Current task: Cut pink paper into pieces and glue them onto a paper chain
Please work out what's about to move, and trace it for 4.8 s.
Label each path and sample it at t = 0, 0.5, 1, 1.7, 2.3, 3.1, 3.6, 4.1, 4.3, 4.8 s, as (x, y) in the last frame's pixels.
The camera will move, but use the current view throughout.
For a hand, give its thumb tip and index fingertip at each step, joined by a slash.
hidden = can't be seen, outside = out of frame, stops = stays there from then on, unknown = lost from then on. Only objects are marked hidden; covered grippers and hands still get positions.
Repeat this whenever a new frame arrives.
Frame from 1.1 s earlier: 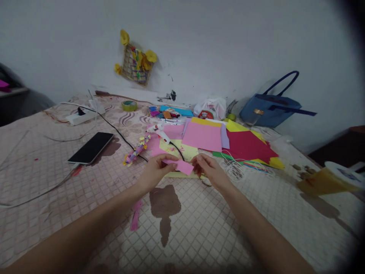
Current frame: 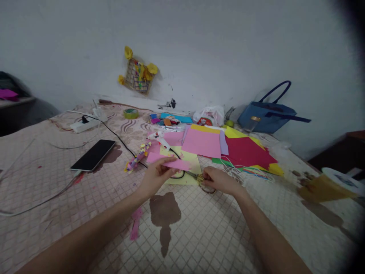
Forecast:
pink paper strip: (171, 163) (171, 162) (164, 164) (157, 160) stops
gold-handled scissors: (200, 179) (205, 159) (198, 166) (185, 179) stops
left hand: (177, 170)/(177, 160) (179, 173)/(179, 159) (181, 176)/(183, 163) (173, 169)/(174, 154) (173, 168)/(174, 153) (173, 169)/(174, 154) (173, 168)/(174, 154) stops
right hand: (203, 182)/(206, 181) (198, 164)/(195, 168) (194, 167)/(187, 175) (184, 181)/(181, 194) (183, 181)/(181, 194) (182, 181)/(179, 194) (183, 181)/(180, 195) (181, 181)/(181, 194) (182, 181)/(180, 193) (184, 180)/(182, 193)

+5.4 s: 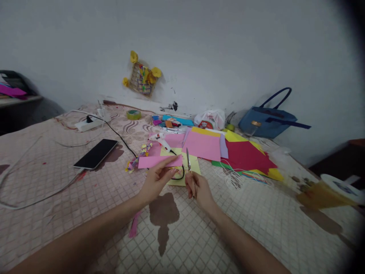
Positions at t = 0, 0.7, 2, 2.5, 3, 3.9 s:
pink paper strip: (160, 161) (183, 186) (192, 186) (193, 195) (189, 194) (190, 196)
gold-handled scissors: (189, 170) (202, 170) stops
left hand: (176, 171)/(177, 158) (187, 199)/(189, 201) (184, 186)/(181, 185) (185, 193)/(185, 186) (184, 187)/(182, 182) (185, 188)/(182, 180)
right hand: (188, 172)/(188, 186) (186, 177)/(183, 184) (220, 157)/(206, 163) (186, 193)/(194, 196) (185, 191)/(188, 196) (186, 189)/(186, 194)

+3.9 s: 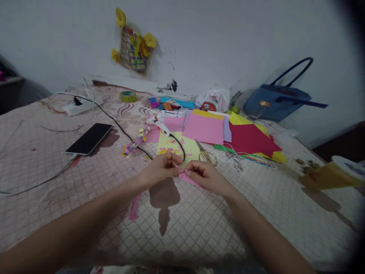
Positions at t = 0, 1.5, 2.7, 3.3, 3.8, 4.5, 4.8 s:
left hand: (186, 172)/(182, 164) (187, 173)/(182, 175) (187, 175)/(182, 176) (186, 173)/(182, 174) (182, 160)/(183, 171) (185, 168)/(182, 173) (185, 169)/(183, 173)

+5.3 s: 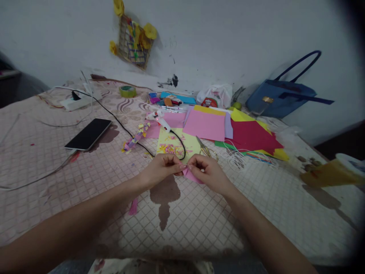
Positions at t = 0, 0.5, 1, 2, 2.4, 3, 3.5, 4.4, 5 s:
pink paper strip: (192, 175) (190, 173) (192, 175) (192, 172) (190, 177) (182, 157) (178, 149) (177, 143) (177, 144)
gold-handled scissors: (205, 148) (205, 148) (205, 148) (205, 148) (205, 148) (204, 149) (216, 138) (180, 167) (180, 168)
left hand: (187, 168)/(183, 171) (181, 156)/(184, 169) (188, 169)/(183, 174) (189, 175)/(185, 179) (186, 170)/(179, 172) (178, 154)/(175, 158) (174, 148)/(172, 151) (168, 143)/(168, 145) (170, 144)/(169, 148)
right hand: (190, 167)/(190, 171) (192, 168)/(192, 171) (190, 168)/(191, 172) (192, 167)/(191, 169) (186, 166)/(188, 172) (204, 153)/(209, 153) (210, 142)/(209, 143) (181, 168)/(179, 180) (178, 168)/(179, 180)

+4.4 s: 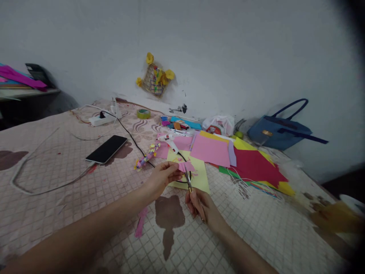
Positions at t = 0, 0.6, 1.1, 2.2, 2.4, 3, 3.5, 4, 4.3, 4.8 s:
pink paper strip: (188, 167) (188, 168) (189, 168) hidden hidden (201, 173) (201, 176) stops
gold-handled scissors: (191, 190) (190, 191) (190, 191) (201, 182) (201, 181) (215, 171) (209, 176) (201, 182) stops
small folded pink paper piece: hidden hidden hidden (190, 192) (190, 192) (185, 187) (188, 192) (190, 193) stops
left hand: (179, 166)/(179, 168) (181, 167)/(180, 170) (181, 167)/(180, 170) (193, 188)/(192, 183) (193, 187)/(192, 186) (188, 184)/(186, 174) (190, 188)/(189, 177) (190, 187)/(190, 182) (193, 187)/(189, 191) (193, 187)/(188, 193)
right hand: (191, 191)/(187, 204) (188, 191)/(187, 203) (188, 192)/(187, 205) (194, 189)/(193, 193) (193, 190)/(193, 193) (208, 174)/(207, 177) (203, 182)/(202, 184) (193, 190)/(194, 194) stops

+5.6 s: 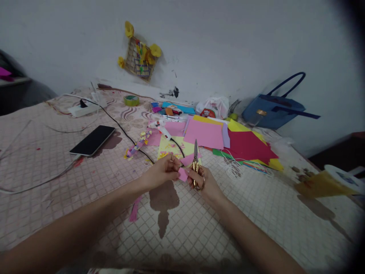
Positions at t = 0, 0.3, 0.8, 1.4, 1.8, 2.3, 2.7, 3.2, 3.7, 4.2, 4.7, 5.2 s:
left hand: (183, 177)/(180, 168) (176, 178)/(185, 173) (185, 177)/(182, 176) (184, 172)/(181, 173) (185, 173)/(182, 169) (185, 173)/(182, 168) (185, 174)/(183, 167) (185, 175)/(184, 164) (184, 176)/(184, 166) (186, 177)/(185, 170) (183, 163)/(184, 175) (187, 178)/(184, 180)
right hand: (187, 169)/(188, 175) (187, 168)/(189, 174) (187, 170)/(189, 176) (186, 171)/(189, 178) (188, 169)/(189, 177) (201, 169)/(206, 168) (194, 167)/(191, 169) (189, 172)/(187, 173) (186, 176)/(185, 175) (188, 175)/(189, 178) (189, 173)/(192, 177) (188, 173)/(192, 178)

